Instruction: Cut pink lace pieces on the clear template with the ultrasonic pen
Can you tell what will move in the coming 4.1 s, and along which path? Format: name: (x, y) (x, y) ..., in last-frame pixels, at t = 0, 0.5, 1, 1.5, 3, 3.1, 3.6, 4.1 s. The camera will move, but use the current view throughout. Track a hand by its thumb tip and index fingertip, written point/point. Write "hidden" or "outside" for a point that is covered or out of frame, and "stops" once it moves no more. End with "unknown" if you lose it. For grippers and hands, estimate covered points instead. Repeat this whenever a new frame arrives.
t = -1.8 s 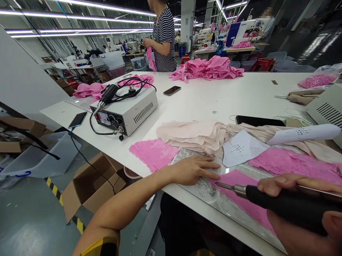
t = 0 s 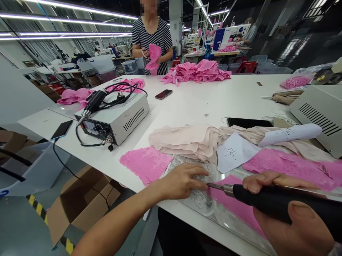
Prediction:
black ultrasonic cutting pen: (278, 202) (290, 203) outside outside (310, 187) (308, 187) (305, 188) hidden
left hand: (190, 181)/(206, 190) (192, 182)/(206, 189) (232, 195)/(237, 192) (234, 190)/(243, 188) (216, 197)/(223, 190) (213, 198)/(220, 191) (211, 201)/(218, 194) (213, 204)/(217, 195)
right hand: (287, 197)/(278, 188) (298, 195)/(293, 188) outside outside (332, 181)/(322, 176) (329, 181)/(318, 175) (316, 178)/(308, 178) unknown

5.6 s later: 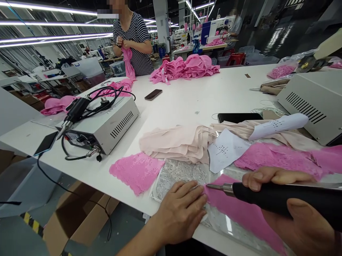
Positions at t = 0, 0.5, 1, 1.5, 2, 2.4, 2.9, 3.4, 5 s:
black ultrasonic cutting pen: (277, 198) outside outside outside outside outside outside outside hidden
left hand: (205, 212)/(209, 198) (229, 213)/(238, 206) (270, 214)/(277, 204) (265, 212)/(274, 205) (266, 213)/(274, 206) (266, 213)/(275, 206) (268, 217)/(275, 207) (266, 217)/(275, 207) outside/(283, 245)
right hand: (286, 195)/(278, 187) outside unknown

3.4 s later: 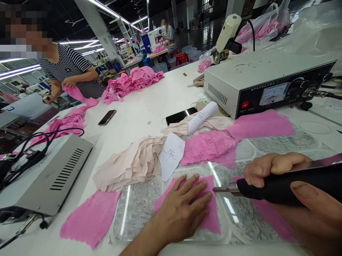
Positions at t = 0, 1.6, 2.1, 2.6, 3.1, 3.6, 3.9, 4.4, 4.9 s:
black ultrasonic cutting pen: (281, 187) hidden (286, 221) (265, 203) (247, 186) (238, 186) (224, 185) (225, 186) (228, 186)
left hand: (206, 210)/(212, 195) outside/(220, 231) outside/(219, 231) (208, 252)/(208, 219) (179, 211)/(183, 191) stops

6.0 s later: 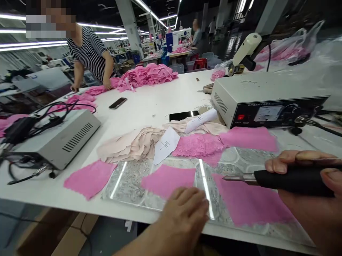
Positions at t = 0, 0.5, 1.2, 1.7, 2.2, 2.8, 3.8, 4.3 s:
black ultrasonic cutting pen: (293, 181) (281, 169) (272, 167) (280, 169) (282, 175) (298, 179) (313, 195) (313, 193)
left hand: (207, 211)/(211, 201) (238, 213)/(231, 192) (239, 214)/(231, 192) (245, 225)/(235, 203) (248, 235)/(237, 212) (247, 238)/(240, 218) (244, 243)/(241, 228) (246, 245)/(242, 228)
right hand: (310, 172)/(308, 163) (284, 159)/(278, 155) (280, 157)/(272, 153) (286, 159)/(281, 157) (294, 166)/(282, 163) (309, 169)/(292, 170) (325, 187)/(301, 182) (322, 187)/(299, 183)

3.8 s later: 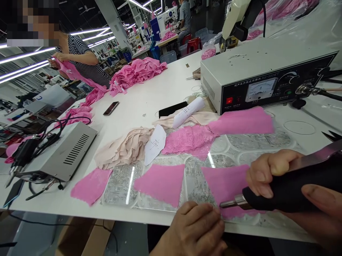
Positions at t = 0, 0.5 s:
right hand: (301, 182)/(277, 176) (294, 183)/(275, 178)

